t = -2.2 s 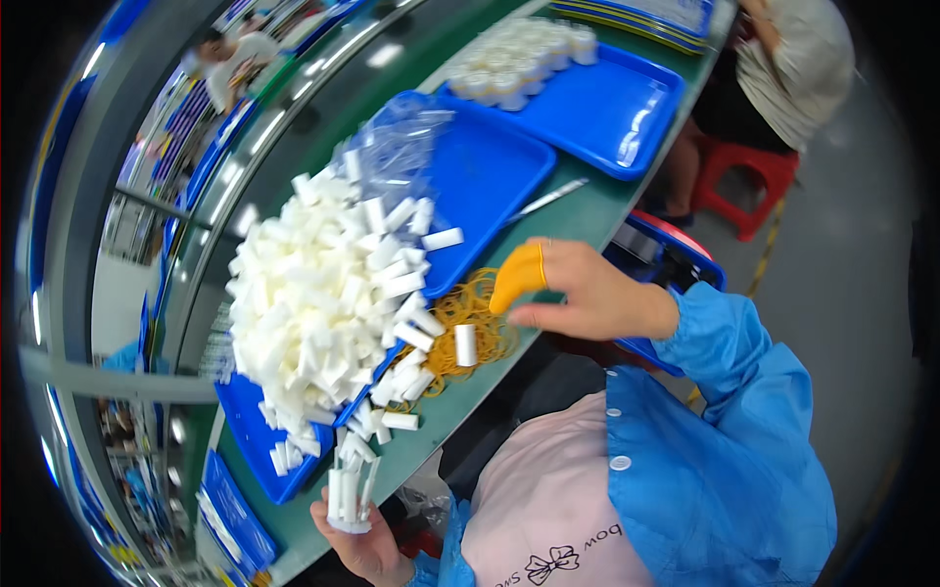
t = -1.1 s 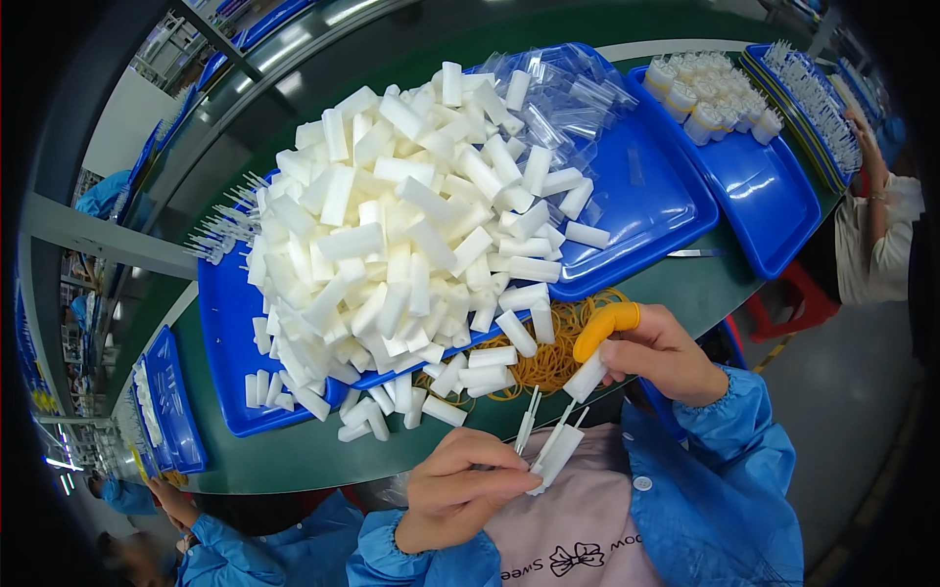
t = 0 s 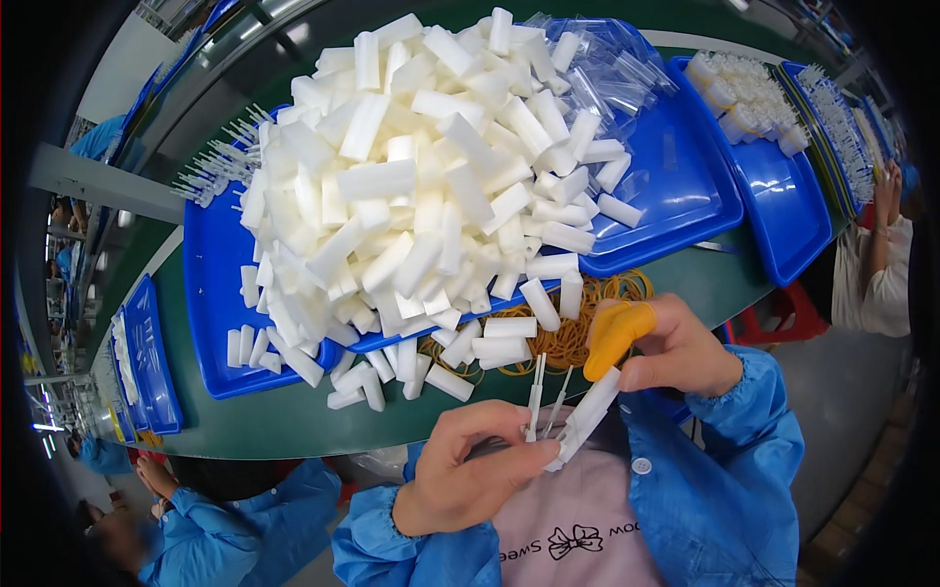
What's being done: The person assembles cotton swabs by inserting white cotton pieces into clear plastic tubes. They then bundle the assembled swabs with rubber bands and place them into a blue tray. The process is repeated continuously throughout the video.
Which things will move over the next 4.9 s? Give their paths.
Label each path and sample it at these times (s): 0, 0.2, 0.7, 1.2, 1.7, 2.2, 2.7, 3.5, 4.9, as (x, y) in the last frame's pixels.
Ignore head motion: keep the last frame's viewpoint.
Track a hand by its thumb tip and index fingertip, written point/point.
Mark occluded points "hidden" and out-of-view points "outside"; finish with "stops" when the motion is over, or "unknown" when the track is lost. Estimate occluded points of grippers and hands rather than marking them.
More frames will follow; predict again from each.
white pronged plastic holder: (555, 429) (558, 431) (558, 418) (548, 411) (522, 401) (560, 400) (559, 425) (497, 398) (470, 433)
white cotton piece: (595, 402) (586, 428) (578, 414) (564, 416) (533, 399) (575, 403) hidden hidden hidden
white cotton piece: (570, 295) (570, 295) (570, 295) (570, 295) (607, 305) (594, 322) (588, 433) (509, 378) hidden
white cotton piece: (539, 305) (539, 305) (539, 305) (539, 305) (539, 305) (539, 305) (539, 305) (562, 309) (496, 421)
white cotton piece: (510, 327) (510, 327) (510, 327) (510, 327) (510, 327) (510, 327) (510, 327) (510, 327) (489, 352)
left hand: (530, 462)/(548, 445) (541, 467)/(539, 436) (531, 443)/(527, 415) (524, 437)/(521, 417) (494, 434)/(500, 420) (518, 455)/(555, 432) (531, 481)/(557, 475) (486, 439)/(471, 416) (456, 474)/(443, 459)
right hand: (613, 392)/(595, 365) (614, 430)/(599, 393) (608, 397)/(585, 375) (585, 405)/(574, 374) (600, 303)/(606, 272) (605, 312)/(592, 276) (606, 424)/(603, 396) (558, 321)/(558, 292) (512, 374)/(486, 349)

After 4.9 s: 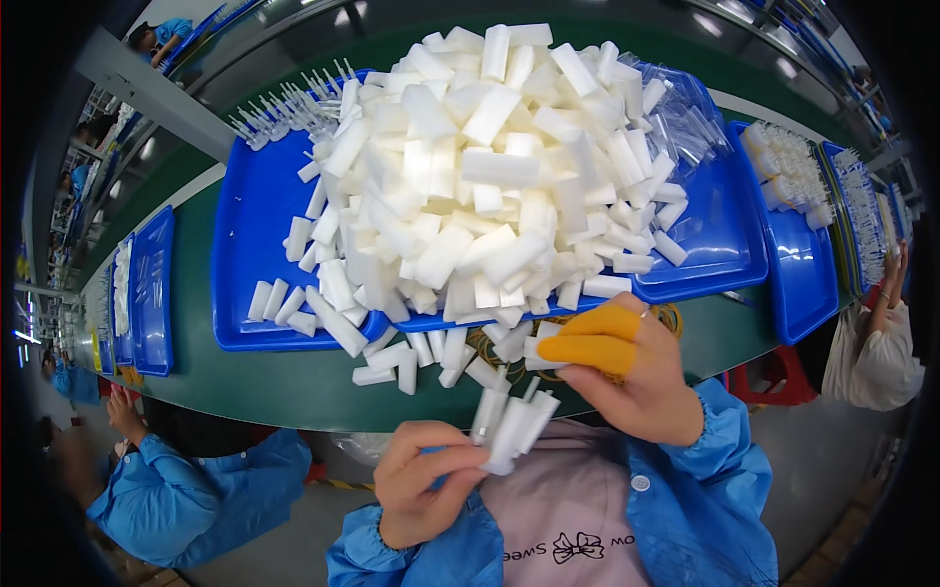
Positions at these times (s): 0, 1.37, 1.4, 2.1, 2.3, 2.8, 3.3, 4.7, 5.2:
white pronged plastic holder: (510, 427) (551, 448) (553, 454) (564, 456) (566, 457) (566, 413) (562, 399) (563, 395) (560, 414)
white cotton piece: (546, 351) (553, 421) (552, 435) hidden hidden hidden hidden hidden hidden
left hand: (485, 466)/(481, 449) (515, 492)/(509, 466) (521, 492)/(493, 452) (553, 444)/(556, 394) (550, 426)/(572, 401) (540, 407)/(579, 385) (558, 424)/(562, 369) (549, 407)/(566, 360) (549, 429)/(540, 350)
right hand: (566, 374)/(553, 346) (567, 424)/(570, 398) (567, 427)/(570, 401) (570, 453)/(553, 409) (566, 469)/(556, 420) (570, 462)/(605, 374) (565, 443)/(582, 377) (665, 362)/(696, 283) (723, 269)/(735, 244)

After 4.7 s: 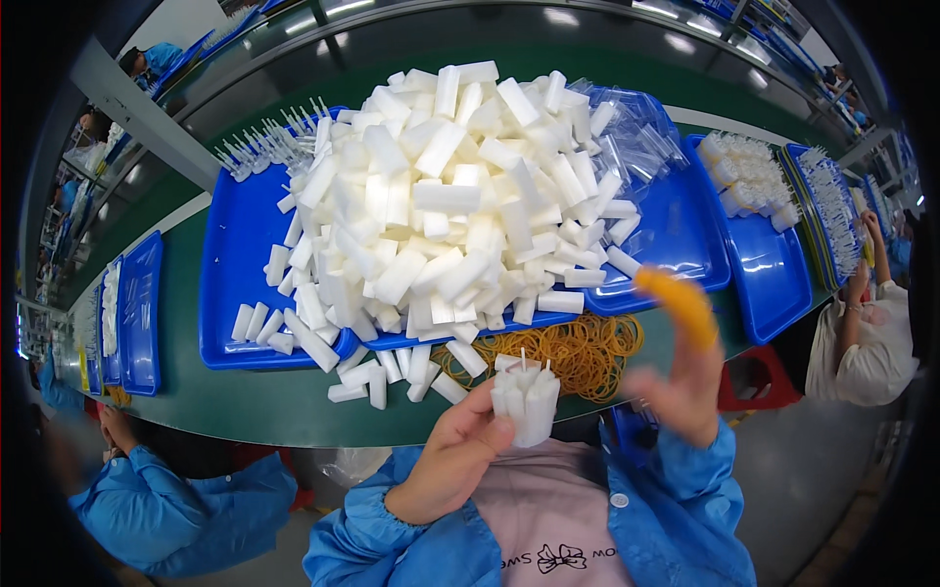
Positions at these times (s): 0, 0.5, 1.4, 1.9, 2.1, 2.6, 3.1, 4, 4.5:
white pronged plastic holder: (524, 404) (520, 420) (537, 421) (532, 412) (534, 404) (521, 409) (537, 433) (534, 413) (526, 422)
clear plastic tube: hidden (670, 269) (595, 419) (581, 408) (584, 394) (582, 404) (574, 436) hidden hidden
left hand: (509, 413)/(528, 371) (508, 433)/(501, 361) (550, 466)/(534, 412) (554, 454)/(536, 405) (549, 442)/(509, 372) (506, 452)/(487, 398) (515, 481)/(495, 431) (497, 439)/(497, 401) (495, 453)/(491, 416)
right hand: (620, 366)/(646, 290) (679, 277)/(691, 253) (608, 416)/(629, 392) (592, 381)/(606, 371) (595, 355)/(603, 354) (596, 418)/(608, 377) (584, 446)/(601, 420) (626, 107)/(620, 88) (609, 135)/(603, 119)

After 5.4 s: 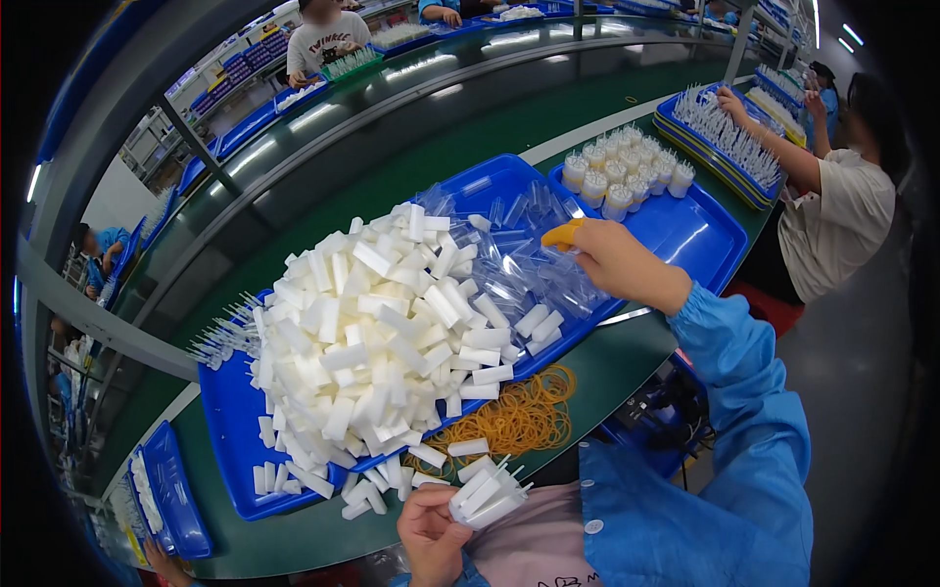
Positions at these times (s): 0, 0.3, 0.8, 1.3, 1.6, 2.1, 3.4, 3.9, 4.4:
white pronged plastic holder: (489, 496) (495, 490) (524, 481) (518, 474) (525, 479) (498, 471) (503, 474) stops
clear plastic tube: hidden (606, 308) (557, 439) (547, 439) (544, 452) (539, 451) hidden hidden hidden
clear plastic tube: hidden hidden hidden hidden hidden hidden (592, 306) (570, 423) (571, 420)
left hand: (470, 522)/(454, 498) (474, 517)/(455, 487) (515, 519)/(497, 474) (514, 510)/(492, 468) (517, 515)/(510, 473) (492, 504)/(469, 468) (486, 508)/(467, 473) (492, 511)/(473, 473) (498, 513)/(473, 475)
right hand: (577, 253)/(551, 242) (609, 311)/(596, 289) (574, 430)/(564, 378) (562, 432)/(556, 369) (555, 443)/(545, 388) (553, 453)/(553, 429) (585, 311)/(595, 300) (592, 423)/(595, 333) (594, 422)/(598, 335)

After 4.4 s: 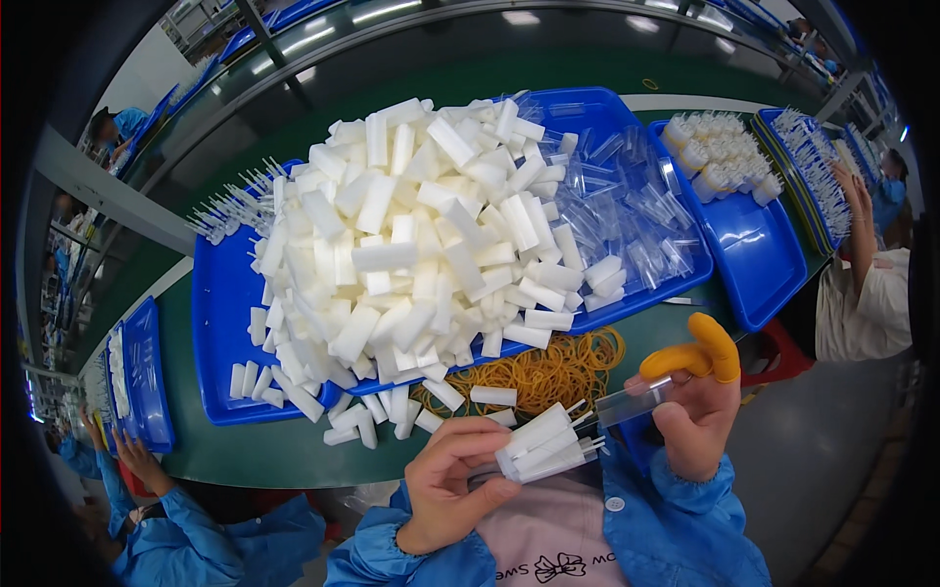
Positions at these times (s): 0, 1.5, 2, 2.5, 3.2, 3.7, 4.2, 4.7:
white pronged plastic holder: (545, 445) (532, 434) (541, 453) (523, 432) (529, 434) (525, 442) (526, 439) (539, 445)
clear plastic tube: (633, 402) (590, 423) (563, 454) hidden hidden hidden hidden hidden
clear plastic tube: hidden hidden hidden hidden hidden hidden (686, 265) (598, 420)
left hand: (518, 486)/(502, 435) (509, 472)/(495, 416) (522, 489)/(508, 441) (498, 467)/(482, 420) (500, 471)/(487, 421) (497, 477)/(484, 429) (500, 476)/(484, 428) (526, 490)/(498, 449)
right hand: (656, 412)/(691, 317) (605, 430)/(613, 399) (572, 474)/(582, 446) (652, 279)/(667, 250) (642, 260)/(646, 231) (655, 270)/(643, 232) (694, 269)/(691, 249) (633, 394)/(627, 377)

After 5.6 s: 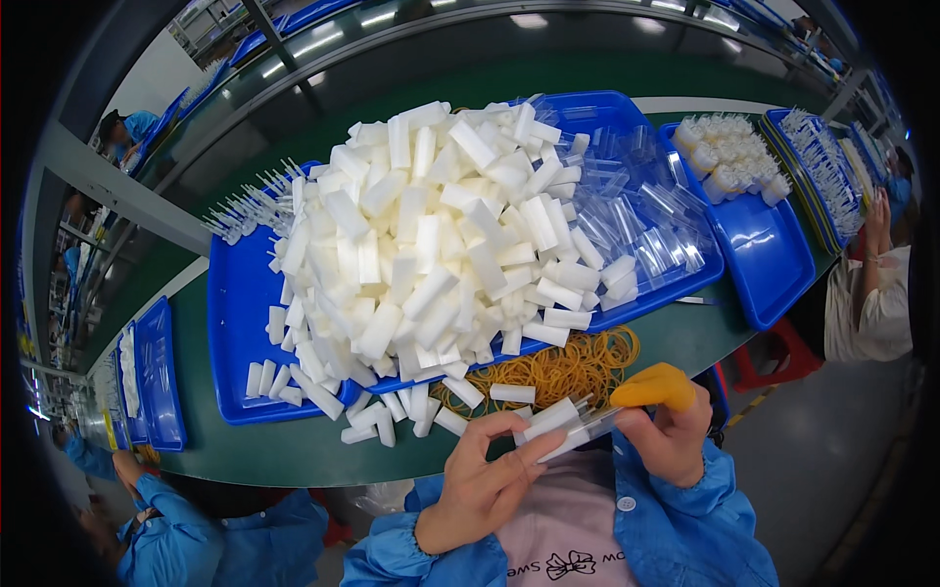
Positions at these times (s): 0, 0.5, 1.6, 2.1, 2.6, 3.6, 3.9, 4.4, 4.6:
clear plastic tube: hidden hidden hidden hidden (668, 281) (654, 367) (633, 401) (614, 407) (613, 408)
left hand: (538, 467)/(554, 435) (536, 454)/(512, 403) (514, 461)/(502, 414) (510, 458)/(500, 414) (510, 460)/(500, 414) (542, 477)/(519, 436) (542, 482)/(517, 445) (547, 484)/(524, 449) (548, 483)/(527, 447)
right hand: (615, 414)/(623, 394) (612, 406)/(620, 387) (652, 295)/(660, 257) (657, 278)/(656, 256) (679, 292)/(660, 271) (683, 351)/(668, 345) (656, 382)/(654, 352) (633, 396)/(638, 357) (634, 399)/(639, 361)

